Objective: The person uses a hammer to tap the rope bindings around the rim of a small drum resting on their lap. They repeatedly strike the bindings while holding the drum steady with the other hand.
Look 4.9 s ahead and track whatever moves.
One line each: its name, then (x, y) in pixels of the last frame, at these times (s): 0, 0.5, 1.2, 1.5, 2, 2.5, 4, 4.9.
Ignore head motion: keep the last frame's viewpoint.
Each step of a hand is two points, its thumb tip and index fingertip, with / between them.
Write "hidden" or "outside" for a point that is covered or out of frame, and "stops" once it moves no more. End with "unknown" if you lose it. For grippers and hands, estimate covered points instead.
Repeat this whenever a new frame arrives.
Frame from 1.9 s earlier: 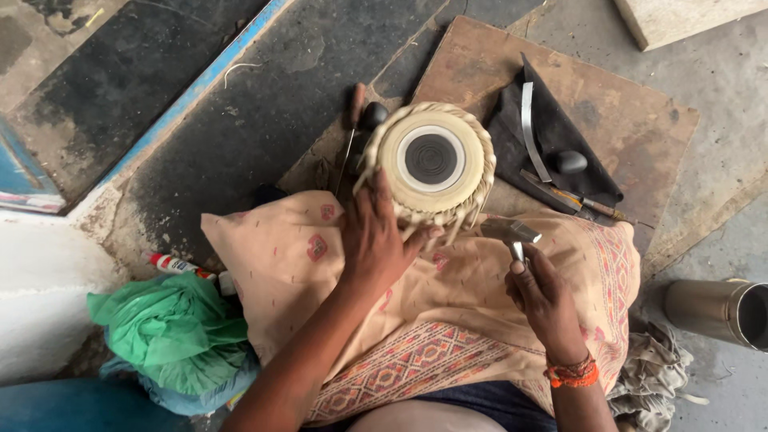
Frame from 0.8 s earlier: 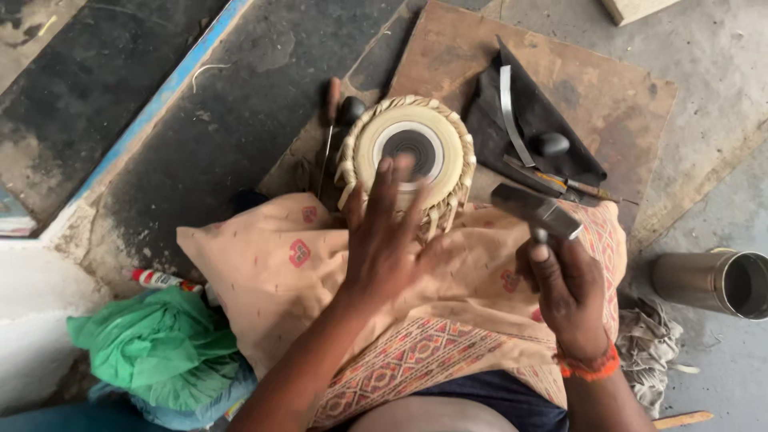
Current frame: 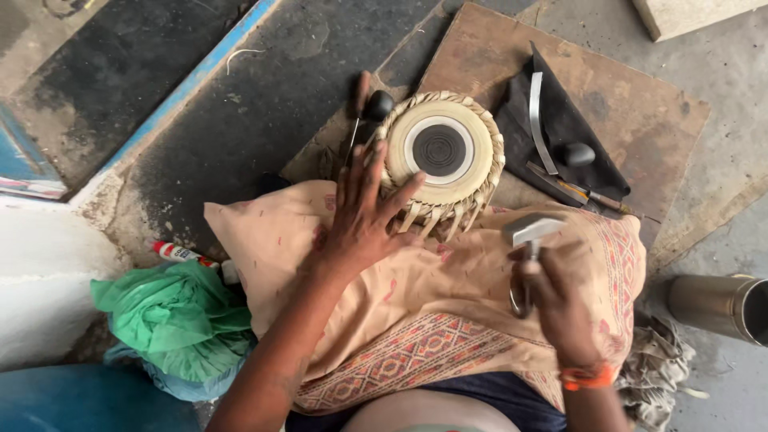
steel hammer with hooked handle: (529, 254) (515, 273) (522, 263) (505, 254) (511, 264) (469, 290) (536, 219) (540, 269)
left hand: (419, 242)/(420, 173) (441, 239)/(398, 174) (492, 226)/(482, 158) (472, 233)/(450, 168) (459, 250)/(450, 184) (428, 224)/(398, 121) (461, 239)/(467, 173) (486, 228)/(469, 159)
right hand: (534, 268)/(517, 258) (513, 270)/(496, 264) (532, 246)/(502, 243) (510, 232)/(493, 238) (517, 247)/(496, 251) (474, 273)/(463, 286) (530, 228)/(530, 210) (552, 249)/(518, 239)

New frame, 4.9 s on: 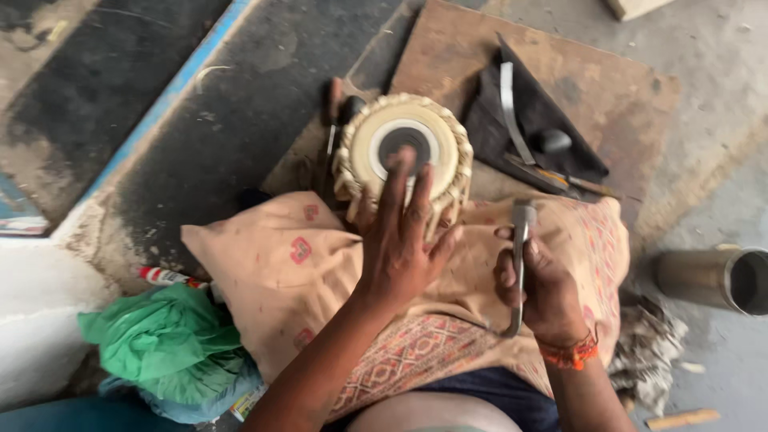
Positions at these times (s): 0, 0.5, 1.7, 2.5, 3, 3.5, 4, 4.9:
steel hammer with hooked handle: (520, 262) (449, 271) (455, 262) (492, 269) (483, 274) (479, 271) (475, 249) (463, 234)
left hand: (462, 227)/(435, 162) (422, 237)/(415, 156) (441, 231)/(444, 170) (440, 224)/(427, 165) (404, 232)/(370, 151) (417, 230)/(377, 179) (450, 221)/(418, 156) (432, 206)/(421, 154)
right hand: (530, 241)/(496, 234) (455, 232)/(441, 246) (469, 225)/(458, 240) (503, 231)/(492, 245) (483, 243)/(479, 255) (475, 267)/(459, 272) (477, 264)/(467, 253) (462, 239)/(462, 217)

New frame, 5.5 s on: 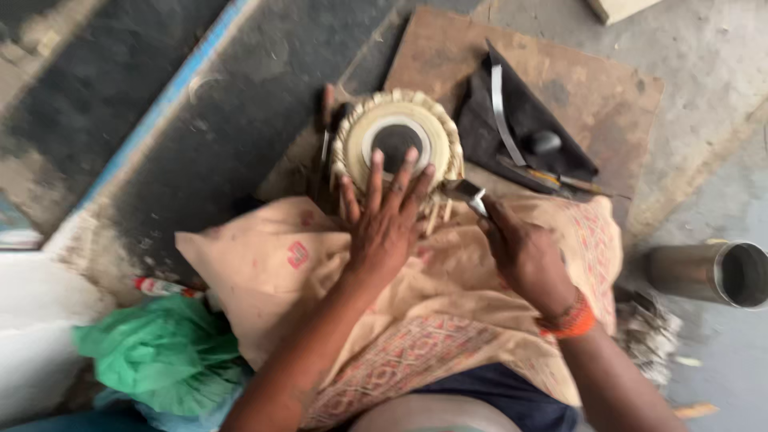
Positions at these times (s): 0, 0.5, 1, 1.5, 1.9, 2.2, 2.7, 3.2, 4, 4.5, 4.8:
steel hammer with hooked handle: (481, 211) (493, 233) (467, 226) (484, 247) (488, 236) (512, 223) (497, 214) (494, 234) (492, 240) (490, 235) (520, 240)
left hand: (425, 220)/(428, 162) (438, 229)/(427, 167) (428, 229)/(417, 169) (414, 224)/(370, 162) (441, 219)/(409, 158) (439, 216)/(430, 160) (432, 226)/(414, 163) (397, 230)/(349, 164) (426, 227)/(375, 162) (447, 229)/(433, 161) (432, 223)/(426, 163)
right hand: (483, 227)/(484, 200) (499, 250)/(494, 257) (471, 248)/(467, 219) (485, 258)/(476, 244) (487, 247)/(473, 228) (521, 245)/(511, 240) (501, 229)/(488, 212) (495, 246)/(480, 230) (490, 247)/(475, 233) (489, 244)/(476, 226) (511, 243)/(499, 248)

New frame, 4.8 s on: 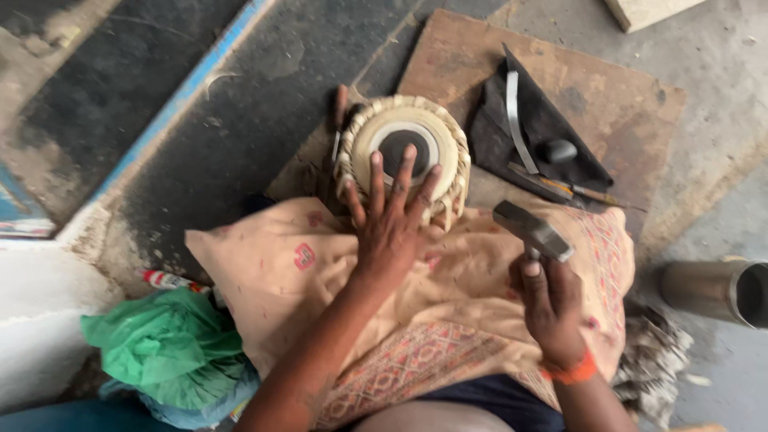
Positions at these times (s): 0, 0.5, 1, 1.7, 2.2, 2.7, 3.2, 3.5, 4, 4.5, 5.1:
steel hammer with hooked handle: (533, 251) (512, 217) (501, 210) (507, 207) (511, 230) (513, 240) (511, 243) (517, 244) (497, 274) (485, 263) (494, 254)
left hand: (443, 230)/(440, 169) (456, 218)/(435, 160) (455, 229)/(431, 161) (448, 219)/(417, 161) (403, 246)/(389, 173) (422, 230)/(381, 168) (418, 229)/(370, 173) (442, 253)/(398, 180) (465, 251)/(450, 179) (447, 234)/(448, 182) (452, 234)/(442, 175)
right hand: (523, 254)/(511, 258) (516, 234)/(512, 224) (503, 222)/(503, 200) (508, 218)/(504, 199) (511, 240)/(498, 227) (509, 248)/(500, 234) (506, 256)/(499, 235) (508, 255)/(500, 237) (498, 268)/(477, 266) (499, 242)/(475, 256) (508, 225)/(494, 249)

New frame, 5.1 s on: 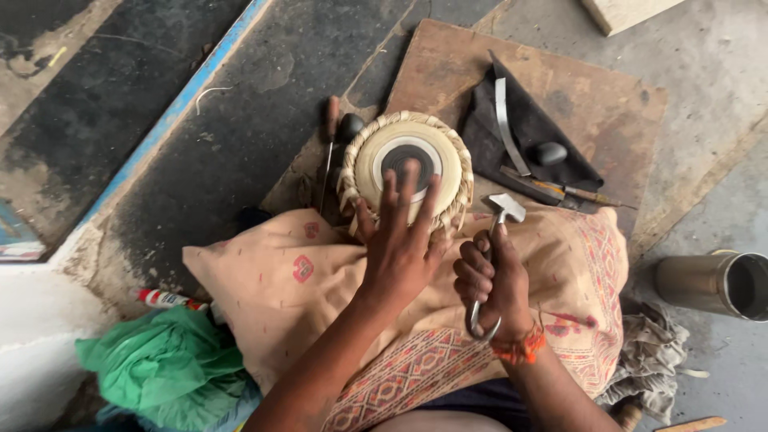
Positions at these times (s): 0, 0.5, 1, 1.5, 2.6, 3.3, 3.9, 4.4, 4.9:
steel hammer with hooked handle: (491, 257) (496, 254) (498, 263) (389, 284) (344, 254) (346, 253) (348, 249) (353, 254) (355, 255)
left hand: (448, 238)/(437, 181) (451, 239)/(426, 184) (408, 254)/(390, 187) (398, 268)/(400, 250) (338, 231)/(350, 230) (337, 231)/(344, 221) (339, 230)/(349, 223) (347, 235)/(358, 230) (351, 237)/(360, 230)
right hand: (503, 228)/(490, 252) (502, 224)/(496, 245) (496, 243)/(483, 251) (495, 295)/(482, 214) (455, 209)/(452, 163) (434, 235)/(445, 165) (420, 230)/(412, 194) (524, 185)/(488, 152) (428, 239)/(427, 198)

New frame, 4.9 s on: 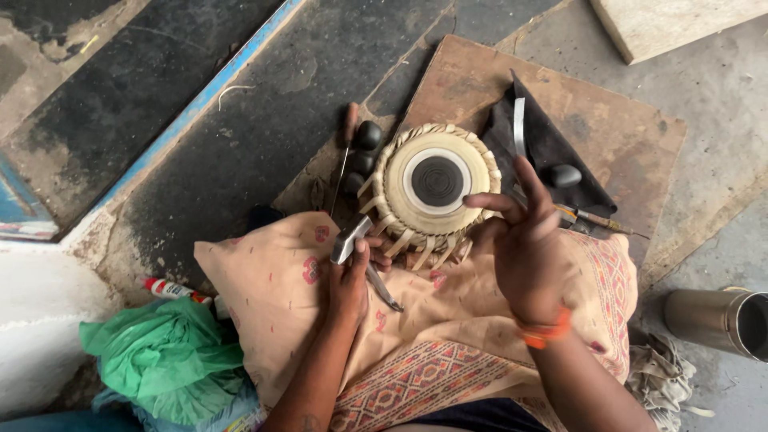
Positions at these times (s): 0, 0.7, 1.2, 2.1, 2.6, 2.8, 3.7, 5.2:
steel hammer with hooked handle: (364, 262) (373, 263) (370, 263) (378, 264) stops
left hand: (361, 244)/(370, 237) (375, 249)/(384, 244) (371, 249)/(382, 245) (382, 255)/(390, 248) (386, 259)/(393, 247) (383, 261)/(390, 247) (375, 255)/(380, 244) (382, 258)/(386, 242)
right hand: (440, 251)/(441, 211) (439, 262)/(453, 195) (439, 249)/(450, 192) (458, 240)/(463, 185) (447, 226)/(450, 173) (532, 207)/(557, 137) (471, 260)/(476, 190) (445, 248)/(436, 207)

